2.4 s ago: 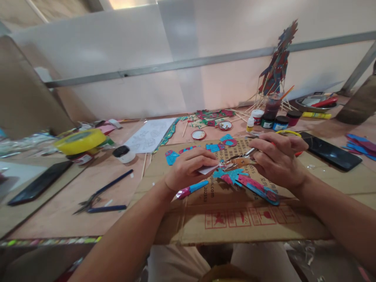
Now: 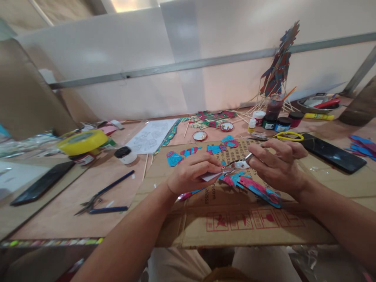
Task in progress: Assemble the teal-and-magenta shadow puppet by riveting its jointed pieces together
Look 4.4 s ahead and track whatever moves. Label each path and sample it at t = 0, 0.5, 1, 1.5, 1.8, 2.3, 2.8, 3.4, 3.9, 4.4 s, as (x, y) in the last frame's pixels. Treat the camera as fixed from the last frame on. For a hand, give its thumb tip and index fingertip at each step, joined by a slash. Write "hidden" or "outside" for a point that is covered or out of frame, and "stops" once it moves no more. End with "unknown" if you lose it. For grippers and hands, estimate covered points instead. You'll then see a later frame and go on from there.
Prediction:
right hand: (253, 158)/(249, 165) (252, 160)/(249, 166) (250, 161)/(251, 167) (253, 163)/(253, 169) (254, 160)/(254, 167) (254, 160)/(253, 168) (254, 161)/(251, 167) (249, 161)/(253, 168) stops

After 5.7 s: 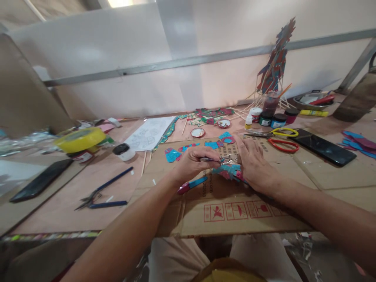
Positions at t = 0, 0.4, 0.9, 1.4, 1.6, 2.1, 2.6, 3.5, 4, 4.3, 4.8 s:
metal hole punch pliers: (230, 161) (234, 151) (245, 142) (232, 147) (229, 149) (243, 140) (247, 136) (248, 137) (247, 138) (246, 139) (243, 141)
striped teal-and-magenta puppet arm piece: (207, 160) (207, 151) (203, 148) (211, 154) (211, 152) (200, 156) (200, 168) stops
slim teal puppet limb with magenta tip: hidden hidden hidden hidden hidden hidden hidden (186, 155) (185, 158) (201, 153) (202, 155)
left hand: (223, 167)/(220, 164) (217, 154)/(214, 153) (212, 154)/(209, 156) (220, 157)/(215, 162) (215, 153)/(212, 157) (207, 158)/(203, 160) (201, 144)/(201, 147) (193, 131)/(188, 148) (200, 136)/(192, 149) (215, 155)/(207, 166) (214, 159)/(204, 170)
right hand: (241, 162)/(233, 136) (245, 156)/(235, 134) (237, 147)/(231, 141) (224, 152)/(221, 150) (226, 153)/(222, 151) (241, 144)/(235, 141) (245, 141)/(241, 141) (247, 141)/(241, 138) (246, 142)/(245, 144) (246, 144)/(243, 144) (246, 146)/(240, 145)

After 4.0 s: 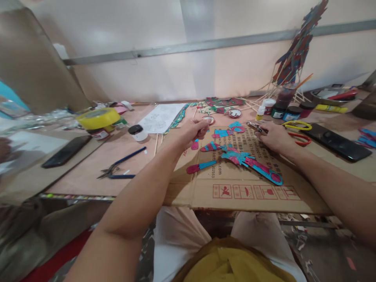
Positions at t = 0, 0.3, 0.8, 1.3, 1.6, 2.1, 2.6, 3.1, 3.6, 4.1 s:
metal hole punch pliers: (257, 128) (255, 130) (253, 131) (254, 131) (253, 131) (253, 131) (245, 138) stops
slim teal puppet limb with magenta tip: (201, 167) (201, 167) (201, 167) (201, 166) (202, 165) (206, 162) (222, 137) (217, 140) (217, 143) (218, 143)
slim teal puppet limb with magenta tip: (197, 141) (212, 138) (213, 139) hidden hidden hidden hidden hidden hidden hidden
left hand: (212, 121)/(204, 133) (225, 141)/(216, 151) (225, 144)/(214, 154) (203, 169)/(204, 165) (202, 167)/(204, 165) (209, 163)/(208, 162) (226, 145)/(221, 142) (221, 143)/(225, 143) (222, 144)/(229, 143) (225, 142)/(230, 144)
right hand: (256, 133)/(254, 135) (255, 134)/(252, 135) (255, 136)/(250, 135) (254, 137)/(251, 136) (256, 138)/(249, 136) (255, 137)/(251, 137) (254, 141)/(243, 133) (257, 137)/(249, 133) stops

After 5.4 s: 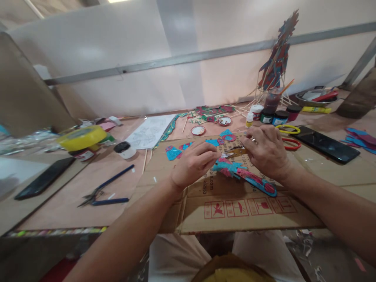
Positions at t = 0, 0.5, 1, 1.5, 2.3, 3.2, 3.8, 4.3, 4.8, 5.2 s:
metal hole punch pliers: (237, 148) (236, 151) (237, 155) (235, 159) (236, 157) (240, 148) (243, 147) stops
striped teal-and-magenta puppet arm piece: (185, 146) (185, 146) (185, 146) (185, 146) (185, 146) (185, 146) (185, 146) (189, 148) (193, 149) (194, 146)
slim teal puppet limb with magenta tip: (219, 159) (219, 160) (219, 161) (211, 163) (207, 162) (189, 158) (192, 174) (188, 175) stops
left hand: (218, 159)/(220, 160) (219, 159)/(221, 160) (219, 161)/(220, 163) (220, 164)/(221, 165) (222, 162)/(227, 164) (205, 159)/(204, 157) (196, 176)/(192, 174) (192, 158)/(187, 156) (188, 160)/(188, 155) (185, 155)/(188, 154)
right hand: (248, 143)/(240, 142) (244, 145)/(240, 144) (244, 148)/(241, 151) (243, 155)/(240, 156) (247, 146)/(243, 145) (251, 150)/(241, 140) (250, 152)/(245, 151) (249, 151)/(246, 151) (246, 151)/(246, 153) (247, 152)/(247, 155)

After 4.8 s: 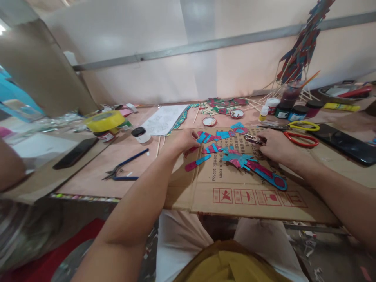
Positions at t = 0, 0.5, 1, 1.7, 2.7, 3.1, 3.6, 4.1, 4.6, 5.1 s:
metal hole punch pliers: (254, 140) (254, 140) (253, 142) (253, 143) (252, 143) (253, 143) (252, 144) (251, 142) (247, 145) (247, 146)
striped teal-and-magenta puppet arm piece: (204, 138) (205, 135) (201, 135) (201, 134) (199, 133) (198, 133) (201, 133) (204, 133) (209, 133) (209, 133)
slim teal puppet limb with magenta tip: hidden hidden hidden hidden hidden hidden (209, 141) (219, 137) (221, 144) (224, 151)
left hand: (198, 149)/(198, 144) (196, 144)/(198, 144) (197, 143)/(201, 138) (197, 139)/(202, 137) unknown
right hand: (257, 145)/(257, 147) (258, 146)/(258, 149) (257, 147)/(258, 149) (255, 147)/(257, 150) (255, 147)/(259, 151) (255, 147)/(258, 150) (255, 148)/(259, 151) (260, 147)/(254, 147) (256, 144)/(249, 142) (258, 144)/(250, 142)

